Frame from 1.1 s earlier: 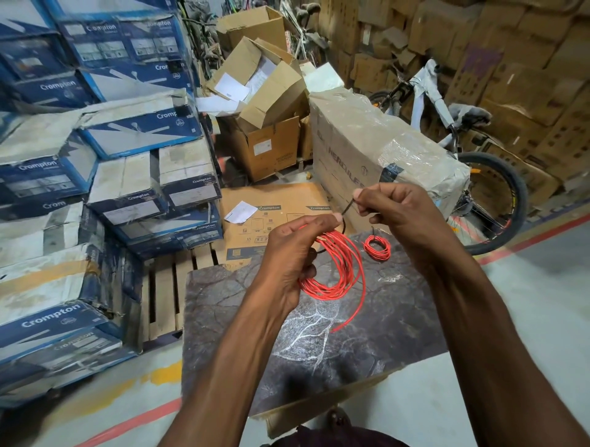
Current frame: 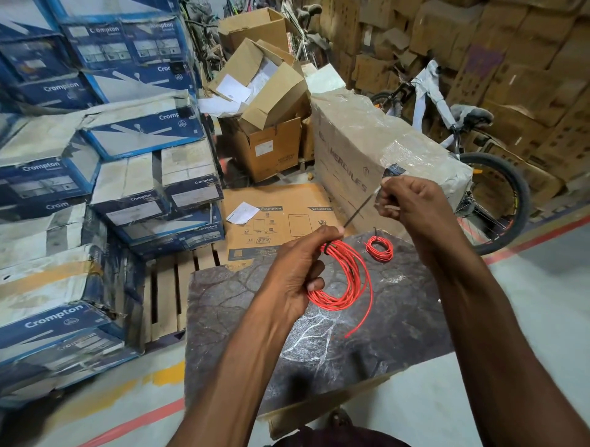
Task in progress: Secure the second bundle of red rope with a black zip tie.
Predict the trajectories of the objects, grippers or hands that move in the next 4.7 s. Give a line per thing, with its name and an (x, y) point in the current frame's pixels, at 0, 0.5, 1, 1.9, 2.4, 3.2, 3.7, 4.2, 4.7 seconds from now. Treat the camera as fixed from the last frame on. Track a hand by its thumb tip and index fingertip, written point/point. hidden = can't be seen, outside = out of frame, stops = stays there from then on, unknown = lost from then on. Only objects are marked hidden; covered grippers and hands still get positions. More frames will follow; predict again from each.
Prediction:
larger red rope coil: (338, 275) (343, 274) (342, 279) (355, 276) (359, 261) (360, 249) (352, 254) (358, 241) (353, 259)
black zip tie: (360, 208) (366, 203) (365, 218) (371, 227) (370, 225) (354, 241) (350, 246) (357, 225) (352, 240)
left hand: (344, 235)/(337, 242) (342, 240)/(339, 243) (352, 246)/(347, 247) (352, 248)/(350, 251) (344, 238)/(351, 241) (345, 245)/(348, 240) (341, 247)/(343, 245) (347, 232)/(348, 229) (343, 248)/(343, 247)
right hand: (384, 181)/(380, 195) (401, 155)/(394, 159) (395, 155)/(388, 162) (406, 183)/(402, 186) (384, 221)/(386, 212) (367, 242)/(365, 233) (362, 245)/(359, 241) (370, 236)/(366, 230) (363, 253)/(361, 251)

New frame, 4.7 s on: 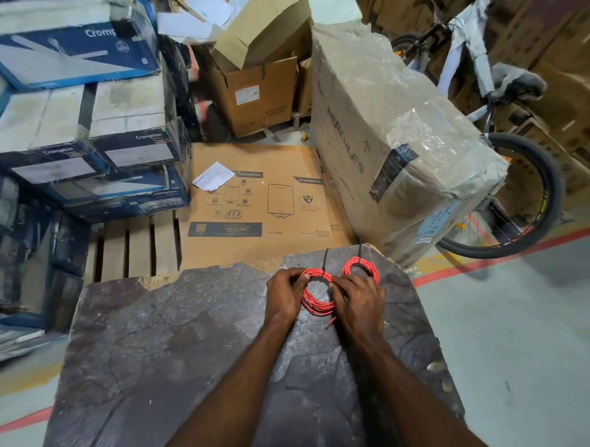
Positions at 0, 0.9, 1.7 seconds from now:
left hand: (307, 274)/(309, 270) (323, 298)/(311, 270) (321, 297)/(311, 269)
right hand: (335, 285)/(334, 280) (344, 292)/(350, 268) (347, 298)/(350, 272)

